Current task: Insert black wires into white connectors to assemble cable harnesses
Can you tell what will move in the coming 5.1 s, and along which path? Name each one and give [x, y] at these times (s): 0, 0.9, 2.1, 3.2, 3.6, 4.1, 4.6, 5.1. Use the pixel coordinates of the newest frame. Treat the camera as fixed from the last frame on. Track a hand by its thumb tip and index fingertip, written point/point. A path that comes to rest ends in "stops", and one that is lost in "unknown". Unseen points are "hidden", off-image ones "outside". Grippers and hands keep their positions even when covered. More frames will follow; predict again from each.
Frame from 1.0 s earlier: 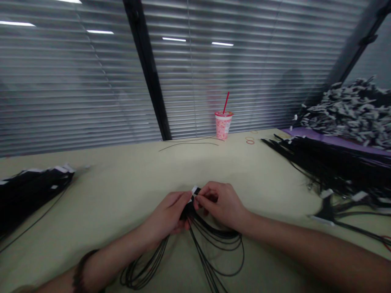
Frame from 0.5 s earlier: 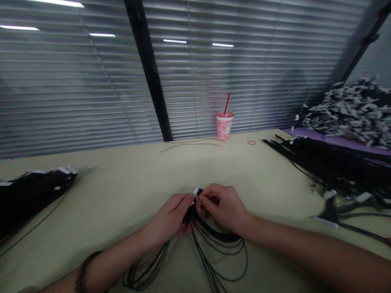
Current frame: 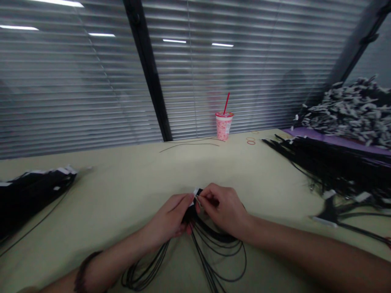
black wire harness with white connectors: [190, 213] [190, 211] [176, 189] [183, 192] [181, 193] [180, 194] [173, 190] [167, 203]
left hand: [196, 195]/[198, 212] [195, 192]/[197, 211] [179, 174]/[183, 184] [183, 180]/[193, 185] [182, 179]/[192, 184] [184, 179]/[192, 188] [178, 175]/[189, 188] [166, 184]/[175, 203]
right hand: [201, 199]/[201, 204] [198, 194]/[197, 198] [205, 205]/[200, 193] [197, 204]/[197, 216] [200, 206]/[200, 209] [223, 167]/[217, 171] [262, 118]/[252, 118] [186, 198]/[184, 204]

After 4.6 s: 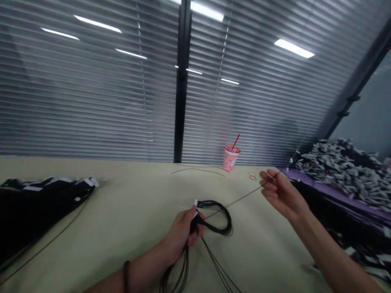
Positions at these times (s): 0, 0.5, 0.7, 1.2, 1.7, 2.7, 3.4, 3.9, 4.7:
black wire harness with white connectors: [197, 221] [187, 232] [184, 228] [176, 220] [176, 219] [180, 221] [182, 220] stops
left hand: [198, 205]/[205, 218] [189, 213]/[194, 233] [187, 212]/[190, 228] [177, 205]/[180, 220] [177, 205]/[182, 220] [184, 205]/[187, 220] [186, 205]/[189, 221] [188, 204]/[190, 220] [187, 205]/[192, 214]
right hand: [275, 173]/[267, 171] [205, 229]/[203, 236] [201, 233]/[200, 241] [188, 214]/[186, 221] [189, 213]/[186, 222] [191, 213]/[189, 220] [192, 213]/[190, 222] [198, 217]/[195, 216] [218, 221]/[218, 218]

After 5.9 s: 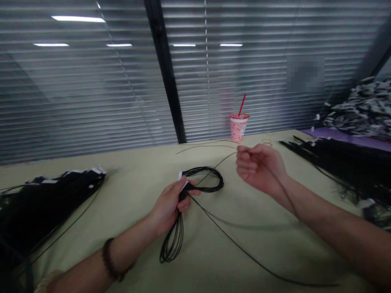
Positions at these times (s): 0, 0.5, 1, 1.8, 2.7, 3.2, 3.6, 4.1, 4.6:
black wire harness with white connectors: [186, 190] [189, 190] [192, 202] [189, 198] [191, 198] [193, 200] [190, 195] [188, 191] [186, 189]
left hand: [188, 177]/[196, 184] [189, 179]/[197, 185] [188, 178]/[202, 194] [190, 179]/[196, 190] [192, 180]/[197, 190] [195, 182]/[199, 192] [191, 179]/[196, 188] [188, 176]/[194, 187] [187, 175]/[195, 182]
right hand: [248, 153]/[243, 152] [270, 127]/[266, 129] [202, 176]/[203, 179] [200, 187]/[198, 190] [200, 186]/[199, 188] [201, 188]/[201, 190] [202, 188]/[201, 178] [212, 176]/[224, 175] [201, 205]/[205, 212]

